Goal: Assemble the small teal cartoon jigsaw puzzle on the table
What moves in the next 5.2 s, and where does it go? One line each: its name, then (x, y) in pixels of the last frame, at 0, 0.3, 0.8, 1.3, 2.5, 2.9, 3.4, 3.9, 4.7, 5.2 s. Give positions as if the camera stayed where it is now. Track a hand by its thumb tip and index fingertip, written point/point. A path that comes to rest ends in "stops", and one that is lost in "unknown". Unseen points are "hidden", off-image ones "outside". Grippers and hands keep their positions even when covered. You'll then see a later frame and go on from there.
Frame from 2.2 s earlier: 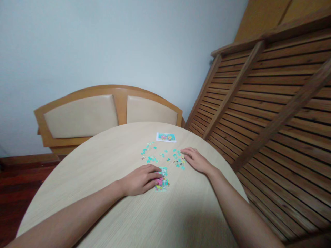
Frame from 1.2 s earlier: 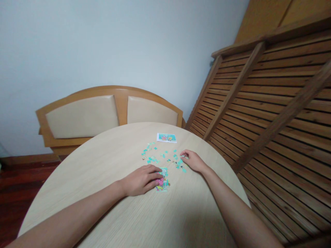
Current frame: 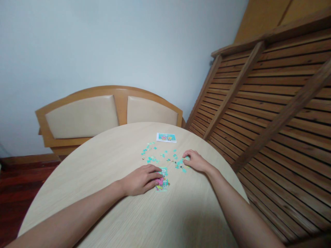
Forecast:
partly assembled cartoon puzzle section: (162, 180) (162, 180) (160, 176) (158, 174) stops
left hand: (160, 183)/(165, 179) (160, 183)/(165, 179) (159, 179)/(163, 174) (158, 179)/(164, 173) (159, 181)/(165, 173) (159, 183)/(163, 174) (159, 183)/(163, 174) (158, 182)/(164, 174) (159, 181)/(164, 175) (145, 160)/(148, 158)
right hand: (184, 161)/(183, 158) (185, 162)/(181, 158) (172, 163)/(172, 160) (164, 171)/(166, 169) (181, 157)/(180, 158) (190, 159)/(189, 160) (185, 164)/(186, 163) (187, 164)/(188, 164) (189, 170)/(187, 167) (183, 164)/(184, 164)

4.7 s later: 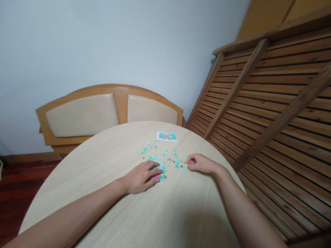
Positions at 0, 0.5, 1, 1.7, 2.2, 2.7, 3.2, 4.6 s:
yellow and brown puzzle piece: (144, 158) (144, 158) (143, 159) (155, 164) (162, 169) (163, 172) stops
left hand: (159, 180)/(164, 174) (145, 159)/(149, 157) (143, 161)/(147, 159) (158, 166)/(155, 160) (155, 178)/(159, 170) (157, 181)/(161, 173) (157, 184)/(162, 174) (158, 186)/(163, 174)
right hand: (190, 169)/(187, 167) (184, 164)/(184, 164) (167, 177)/(163, 172) (156, 167)/(155, 164) (162, 167)/(160, 166) (162, 169)/(161, 169) (164, 169)/(162, 170) (183, 162)/(183, 161)

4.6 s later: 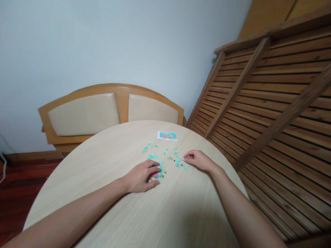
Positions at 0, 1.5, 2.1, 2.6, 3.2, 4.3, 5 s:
yellow puzzle piece with red spot: (184, 161) (167, 169) (166, 172) stops
yellow and teal puzzle piece: (188, 165) hidden hidden hidden hidden (188, 165) (169, 167)
right hand: (184, 160)/(184, 160) (167, 170)/(168, 170) (165, 173)/(167, 173) (165, 173)/(167, 173) (167, 176)/(166, 175) (190, 169)/(188, 167) (168, 168)/(168, 168)

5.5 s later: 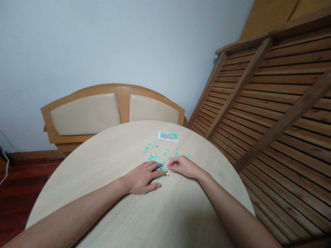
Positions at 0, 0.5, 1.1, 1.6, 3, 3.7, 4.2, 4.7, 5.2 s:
teal puzzle piece with black spot: (182, 165) (182, 165) (182, 165) hidden (183, 165) (181, 164) (180, 165) (180, 166) (176, 170)
right hand: (169, 168)/(168, 169) (169, 168)/(167, 170) (181, 156)/(181, 157) (179, 166)/(180, 166) (183, 167)/(182, 166) (182, 167)/(180, 164) (182, 168)/(179, 165) (182, 168)/(179, 165) (176, 172)/(176, 171)

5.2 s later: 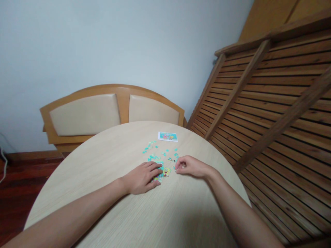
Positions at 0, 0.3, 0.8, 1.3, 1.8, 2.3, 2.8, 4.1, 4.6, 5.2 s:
teal puzzle piece with black spot: (176, 170) (167, 174) (165, 177) stops
right hand: (176, 173)/(176, 171) (169, 175)/(166, 176) (168, 176)/(164, 178) (169, 180)/(166, 177) (168, 184)/(166, 179) (166, 184)/(166, 179) (165, 183)/(166, 179) (174, 161)/(173, 159) (172, 161)/(172, 162) (172, 160)/(170, 160)

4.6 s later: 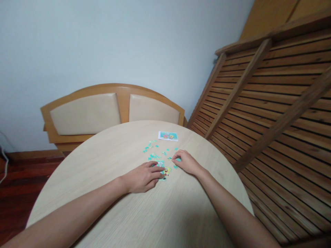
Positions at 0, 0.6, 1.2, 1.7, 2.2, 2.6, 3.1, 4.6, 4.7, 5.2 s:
teal puzzle piece with black spot: (174, 161) (172, 159) (172, 162) (171, 166) (168, 173) (168, 175) stops
right hand: (173, 160)/(173, 161) (173, 159)/(171, 159) (170, 161)/(170, 160) (171, 168)/(170, 167) (172, 176)/(167, 174) (172, 176)/(167, 175) (171, 176)/(168, 176) (172, 160)/(172, 159) stops

